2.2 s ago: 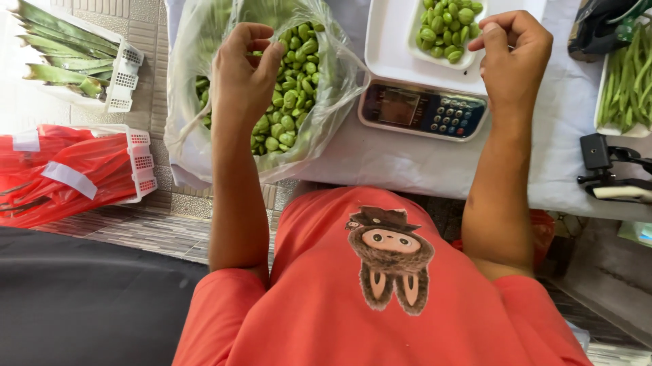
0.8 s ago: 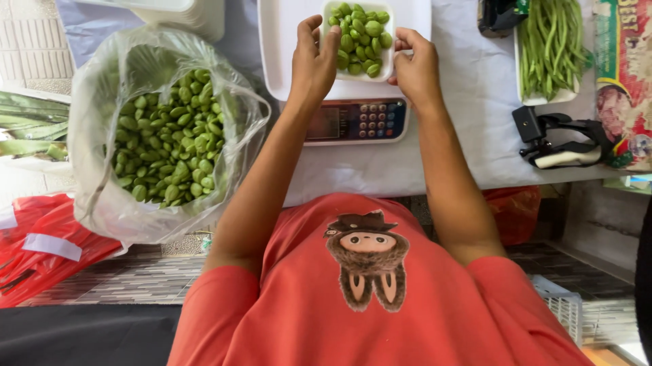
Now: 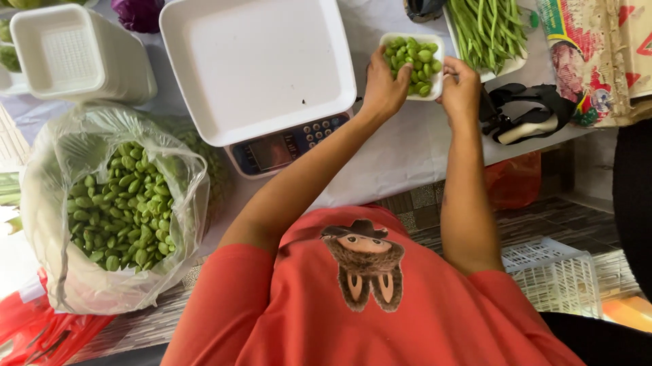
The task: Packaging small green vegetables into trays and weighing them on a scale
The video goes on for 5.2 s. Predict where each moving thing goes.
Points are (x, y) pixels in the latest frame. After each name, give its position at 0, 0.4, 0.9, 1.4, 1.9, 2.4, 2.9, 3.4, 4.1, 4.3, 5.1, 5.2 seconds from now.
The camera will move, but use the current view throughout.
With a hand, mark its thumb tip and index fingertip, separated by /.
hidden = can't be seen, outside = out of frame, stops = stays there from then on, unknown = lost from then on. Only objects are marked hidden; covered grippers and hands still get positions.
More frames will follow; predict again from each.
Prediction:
small white foam tray of green beans: (412, 66) (405, 73) (396, 81) stops
small white foam tray: (58, 51) (58, 51) (58, 51) (64, 78) (70, 105) (104, 77) (227, 91) (212, 113) stops
left hand: (408, 65)/(383, 45) (405, 75)/(381, 56) (380, 111)/(371, 84) (122, 134)/(100, 119) (30, 162)/(9, 151) (66, 118)/(49, 109) (207, 116)/(202, 114) (70, 214)/(75, 227) (134, 250)/(72, 231) (143, 249)/(71, 228) (140, 266)/(74, 242) (142, 265)/(73, 238)
right hand: (448, 79)/(438, 57) (441, 82)/(433, 67) (399, 74)/(394, 81) (161, 113)/(157, 118) (84, 80)/(91, 81) (128, 74)/(118, 57) (264, 102)/(260, 89) (119, 144)/(111, 142) (69, 223)/(54, 182) (69, 225)/(61, 188) (94, 237)/(79, 215) (89, 228)/(68, 196)

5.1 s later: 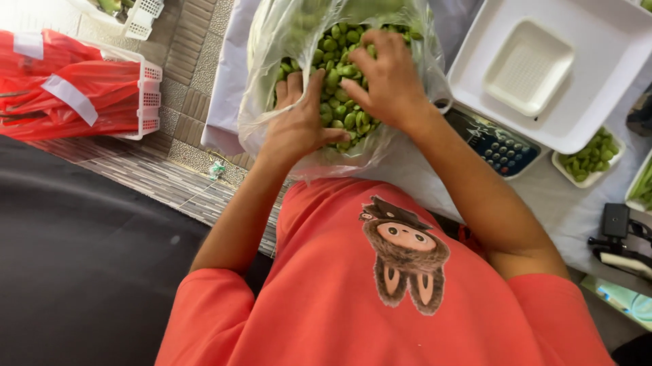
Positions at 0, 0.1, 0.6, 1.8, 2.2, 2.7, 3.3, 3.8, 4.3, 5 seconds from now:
handful of green beans: hidden hidden hidden (345, 80) (346, 64) (431, 18) (563, 66) (531, 74) (527, 64) (527, 64)
left hand: (348, 140)/(322, 72) (352, 140)/(320, 67) (350, 140)/(332, 58) (353, 117)/(341, 64) (352, 86)/(342, 61) (443, 51)/(436, 17) (562, 67)/(566, 65) (523, 56)/(534, 54) (513, 42)/(515, 51) (434, 97)/(436, 101)
right hand: (341, 83)/(351, 52) (339, 71)/(353, 27) (332, 106)/(341, 73) (334, 85)/(343, 68) (339, 54)/(355, 51) outside (580, 33)/(576, 45) (561, 50)/(564, 32) (585, 72)/(585, 68) (583, 67)/(585, 57)

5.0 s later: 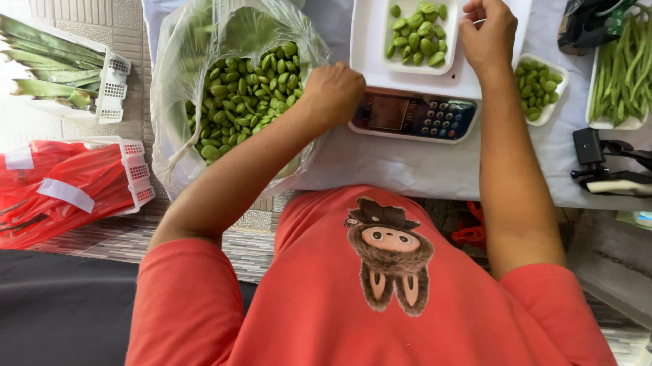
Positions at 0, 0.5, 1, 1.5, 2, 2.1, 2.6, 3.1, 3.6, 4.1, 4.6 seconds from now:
handful of green beans: hidden hidden hidden hidden hidden hidden hidden hidden hidden (202, 144) (155, 133)
left hand: (340, 94)/(345, 97) outside outside/(364, 0) (330, 25)/(340, 15) (269, 157)/(247, 131) (266, 166)/(237, 137) (271, 176)/(245, 117) (271, 177)/(250, 115) (274, 164)/(246, 112) (271, 153)/(247, 111) (242, 117)/(231, 96)
right hand: (468, 20)/(465, 11) (479, 11)/(473, 18) (430, 5)/outside outside (262, 95)/(256, 88) (251, 114)/(237, 87) (269, 164)/(260, 127) (280, 166)/(256, 118) (268, 138)/(251, 97) (275, 143)/(249, 104) (244, 110)/(233, 94)

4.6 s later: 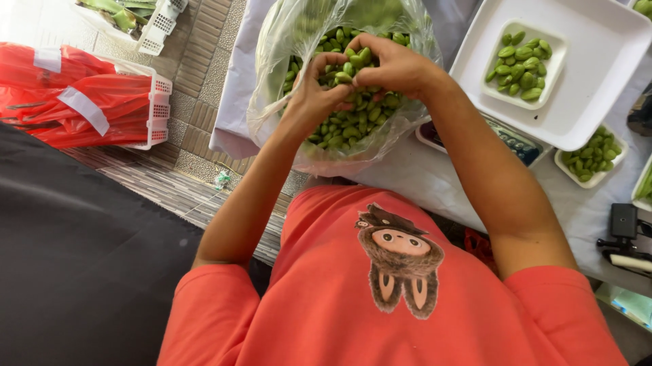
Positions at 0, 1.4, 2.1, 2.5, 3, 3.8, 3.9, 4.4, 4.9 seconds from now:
small white foam tray: (523, 65) (523, 65) (528, 72) (525, 72) (516, 71) (518, 68) (517, 69) (563, 42) (532, 63)
handful of green beans: (349, 69) (608, 76) (597, 77) (597, 77) (597, 77) (597, 77) (597, 77) hidden hidden
left hand: (353, 86)/(346, 63) (528, 79)/(544, 50) (512, 55)/(532, 38) (524, 47)/(540, 36) (515, 43)/(523, 41) (467, 63)/(471, 59) (467, 63)/(473, 57) (514, 24)/(509, 21) (475, 57)/(475, 55)
right hand: (356, 80)/(347, 61) (554, 46)/(559, 38) (562, 77)/(567, 68) (568, 63)/(571, 52) (553, 32)/(566, 38) (566, 57)/(563, 59) (561, 61)/(561, 59) (610, 28)/(610, 21) (562, 58)/(566, 52)

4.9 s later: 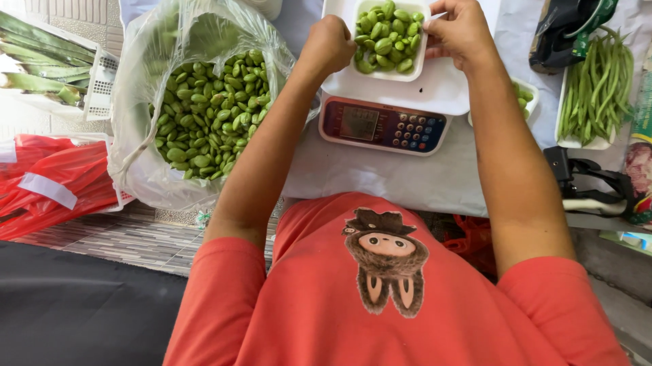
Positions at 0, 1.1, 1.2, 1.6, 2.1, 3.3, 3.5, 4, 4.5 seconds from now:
few green beans: hidden hidden hidden hidden hidden (479, 19) (467, 43) (438, 49) (437, 42)
left hand: (345, 46)/(336, 46) (357, 26)/(359, 13) (359, 26)/(365, 17) (355, 31)/(361, 29) (357, 29)/(360, 26) (361, 24)/(361, 27) (360, 32)/(362, 33) (375, 39)/(368, 23) (373, 34)/(380, 19)
right hand: (424, 24)/(424, 18) (451, 27)/(449, 19) (446, 33)/(445, 25) (415, 44)/(416, 38) (379, 73)/(388, 42) outside (456, 17)/(463, 20) (418, 49)/(421, 38) (423, 34)/(418, 32)

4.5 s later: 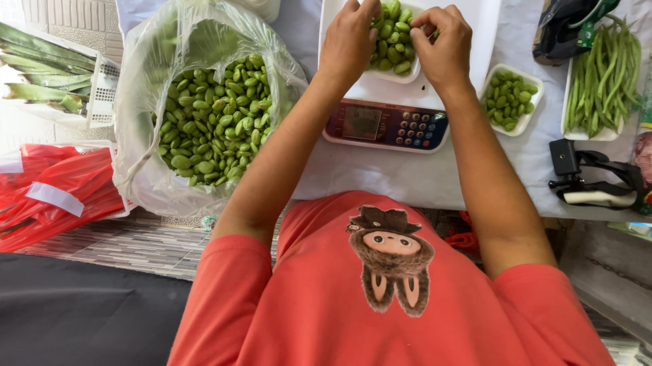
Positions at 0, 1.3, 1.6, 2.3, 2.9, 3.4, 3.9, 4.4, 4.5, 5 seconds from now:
few green beans: (432, 36) (471, 58) (453, 54) (454, 50) (447, 48) (442, 50) (439, 40) (451, 46) (451, 48) (442, 46)
right hand: (417, 28)/(413, 26) (451, 45)/(449, 49) (464, 26)/(448, 27) (455, 28)/(452, 25) (423, 46)/(424, 37) (443, 20)/(436, 29) (447, 16)/(434, 17) (447, 20)/(449, 24) (446, 23)/(449, 27) (448, 22)/(438, 21)

